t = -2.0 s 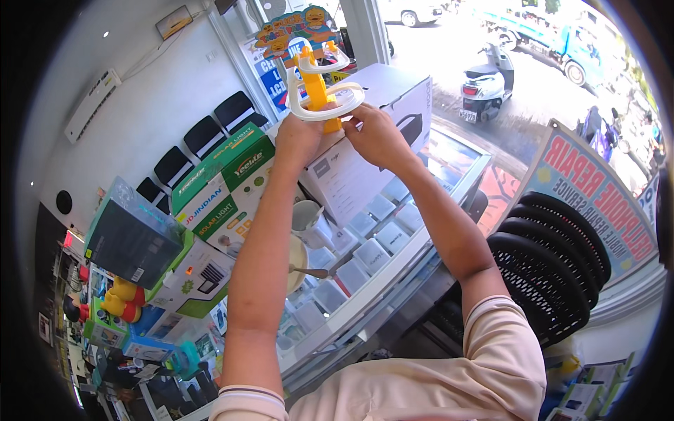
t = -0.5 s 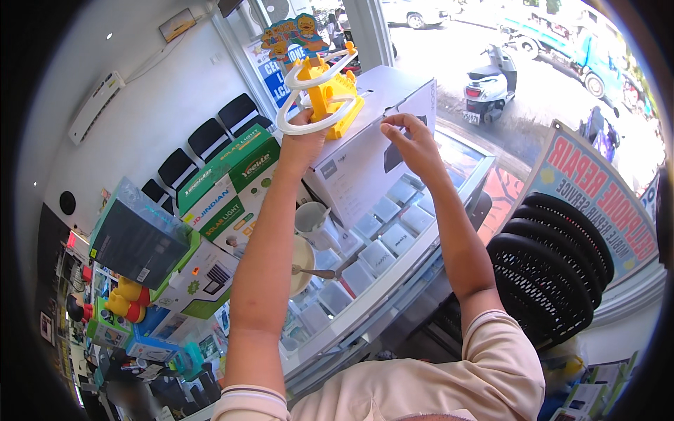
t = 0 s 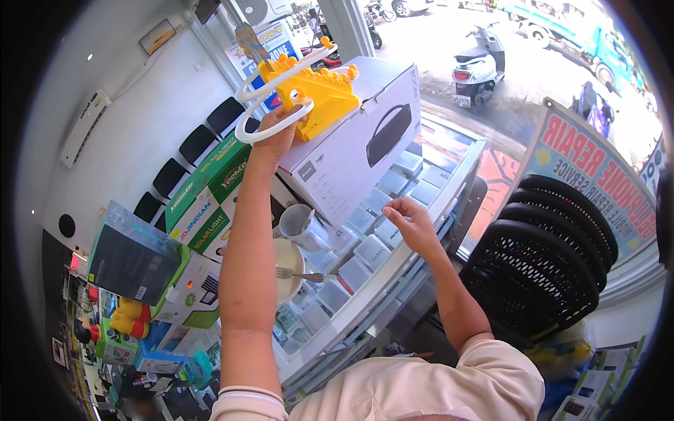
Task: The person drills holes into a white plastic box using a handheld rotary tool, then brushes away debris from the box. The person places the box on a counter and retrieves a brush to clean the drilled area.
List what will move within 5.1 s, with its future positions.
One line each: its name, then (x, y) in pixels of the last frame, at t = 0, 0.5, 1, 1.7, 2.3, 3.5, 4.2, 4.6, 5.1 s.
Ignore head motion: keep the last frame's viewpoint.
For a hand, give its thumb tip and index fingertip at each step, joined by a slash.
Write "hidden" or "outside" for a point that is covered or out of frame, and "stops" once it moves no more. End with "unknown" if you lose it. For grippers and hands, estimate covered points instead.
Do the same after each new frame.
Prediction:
left hand: (307, 104)/(304, 114) (318, 122)/(295, 115) (312, 137)/(280, 120) (229, 417)/(226, 406) outside outside outside outside (137, 399)/(139, 399)
right hand: (386, 210)/(386, 209) (382, 216)/(383, 216) (382, 216)/(383, 217) (302, 342)/(311, 348) outside outside outside outside (122, 397)/(125, 396)

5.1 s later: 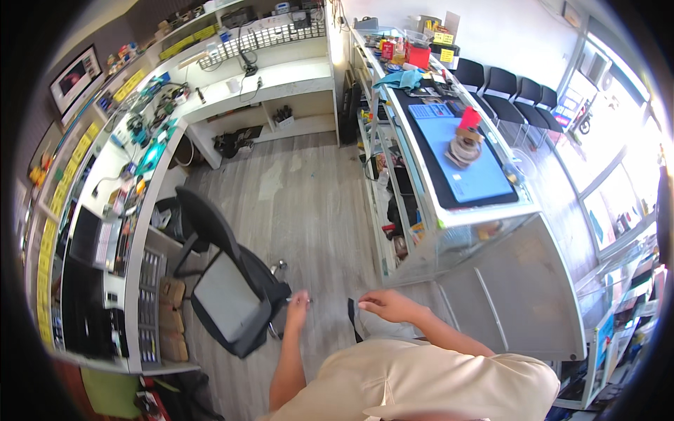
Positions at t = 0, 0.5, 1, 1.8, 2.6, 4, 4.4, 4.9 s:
white plastic organizer box with compartments: (234, 84) (234, 84) (234, 84) (232, 83) (211, 71) (209, 76) (203, 77) (203, 72)
gray and black corded rotary tool: (259, 83) (259, 83) (259, 83) (258, 89) (223, 80) stops
left hand: (304, 297)/(306, 296) (277, 175)/(281, 177) (230, 117)/(233, 121) (243, 90)/(228, 93) (208, 79)/(216, 81) (202, 88)/(215, 87) (194, 87)/(205, 83) (193, 80)/(204, 80)
right hand: (361, 307)/(362, 302) (328, 160)/(330, 171) (267, 86)/(271, 92) (256, 86)/(261, 90) (222, 84)/(226, 78) (213, 85)/(220, 80) (224, 82)/(227, 78) (228, 76)/(221, 73)

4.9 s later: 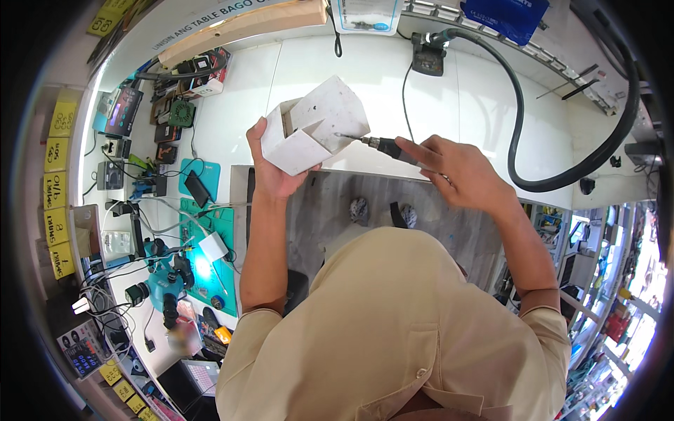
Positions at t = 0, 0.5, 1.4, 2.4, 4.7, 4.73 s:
white plastic organizer box with compartments: (312, 127) (320, 120) (336, 117) (346, 126) (321, 171) (321, 172)
gray and black corded rotary tool: (409, 154) (409, 149) (430, 134) (423, 145) (440, 163) (439, 166)
left hand: (253, 121)/(300, 107) (257, 114)/(303, 102) (268, 116)/(317, 103) (285, 129)/(323, 110) (267, 142)/(312, 138) (267, 142)/(311, 139)
right hand: (432, 173)/(400, 139) (427, 164)/(395, 132) (436, 162)/(422, 121) (427, 169)/(417, 128) (466, 176)/(435, 154) (465, 179)/(435, 156)

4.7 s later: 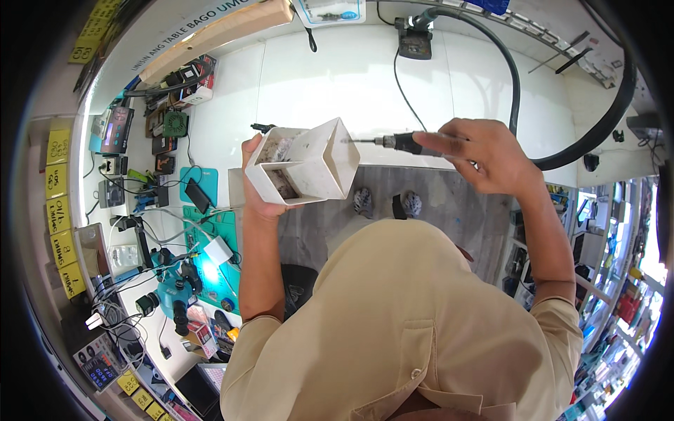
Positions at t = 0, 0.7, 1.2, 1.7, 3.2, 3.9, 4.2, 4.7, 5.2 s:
white plastic organizer box with compartments: (302, 163) (290, 154) (315, 122) (324, 115) (357, 113) (397, 109) (375, 119) (359, 126) (357, 130)
gray and black corded rotary tool: (423, 144) (410, 155) (424, 149) (425, 151) (427, 144) (478, 166) (455, 159) (465, 160) (459, 151)
left hand: (254, 139)/(296, 131) (250, 138)/(275, 123) (321, 143)/(301, 94) (304, 118)/(323, 90) (378, 134)/(361, 84) (353, 71)/(396, 82) (337, 85)/(388, 93) (315, 89)/(356, 91) (317, 89)/(358, 96)
right hand: (460, 157)/(424, 135) (419, 178)/(394, 141) (433, 183)/(423, 131) (432, 180)/(421, 129) (428, 174)/(427, 123) (474, 194)/(486, 150) (453, 182)/(455, 136) (479, 185)/(463, 137) (482, 180)/(459, 133)

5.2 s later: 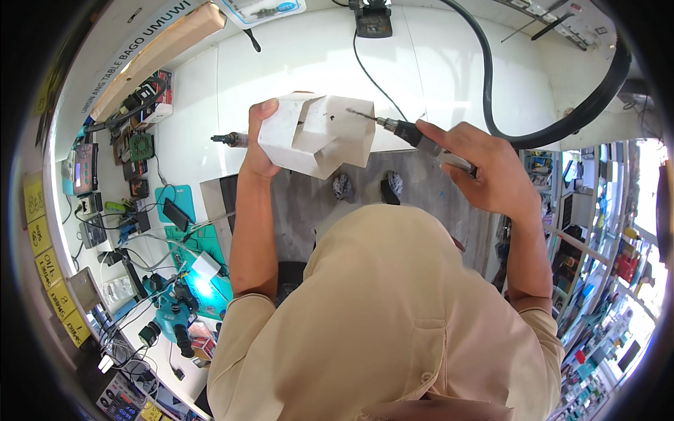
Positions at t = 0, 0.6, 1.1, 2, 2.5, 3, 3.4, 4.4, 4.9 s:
white plastic organizer box with compartments: (316, 134) (328, 150) (334, 148) (336, 150) (339, 154) (342, 158) (343, 162) (332, 147) (331, 145)
gray and black corded rotary tool: (427, 142) (373, 141) (383, 139) (390, 143) (391, 144) (402, 146) (403, 148) (380, 136) (372, 141)
left hand: (266, 98)/(312, 95) (293, 102)/(336, 110) (295, 99)/(342, 109) (296, 102)/(344, 112) unknown
right hand: (456, 169)/(425, 124) (422, 148)/(370, 129) (428, 155)/(380, 127) (437, 152)/(389, 129) (437, 153)/(390, 130) (449, 159)/(398, 133) (452, 159)/(400, 131) (420, 153)/(386, 127) (425, 160)/(392, 136)

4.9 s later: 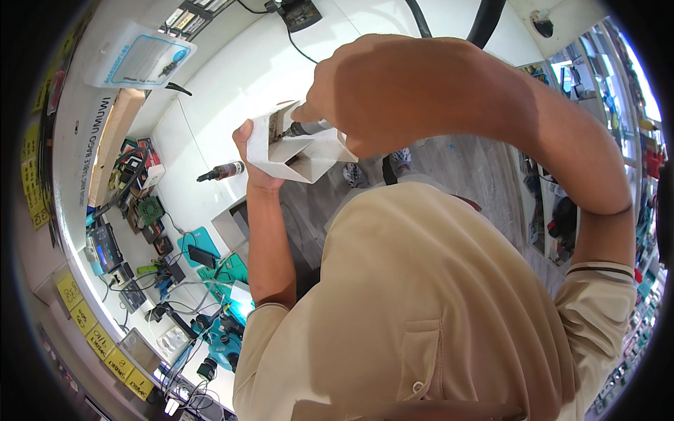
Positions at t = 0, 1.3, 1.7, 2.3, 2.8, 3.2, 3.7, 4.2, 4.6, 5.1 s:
white plastic organizer box with compartments: (295, 144) (305, 137) (306, 138) (306, 137) (305, 138) (305, 137) (307, 139) (308, 135) (305, 136) (310, 142)
gray and black corded rotary tool: (310, 126) (337, 113) (338, 113) (339, 112) (340, 111) (338, 111) (345, 110) (384, 100) (385, 101) (391, 103)
left hand: (238, 123)/(282, 107) (249, 120)/(289, 101) (248, 122)/(288, 102) (249, 121)/(288, 101) (249, 122)/(288, 102) (249, 122)/(288, 103) (251, 120)/(294, 102) (252, 122)/(291, 103) (249, 123)/(286, 105) (256, 128)/(294, 110)
right hand: (369, 121)/(331, 113) (389, 107)/(335, 96) (392, 111)/(350, 99) (392, 110)/(350, 97) (396, 108)/(350, 97) (391, 107)/(344, 95) (404, 106)/(340, 98) (433, 101)/(382, 85) (425, 108)/(367, 82) (429, 111)/(376, 87)

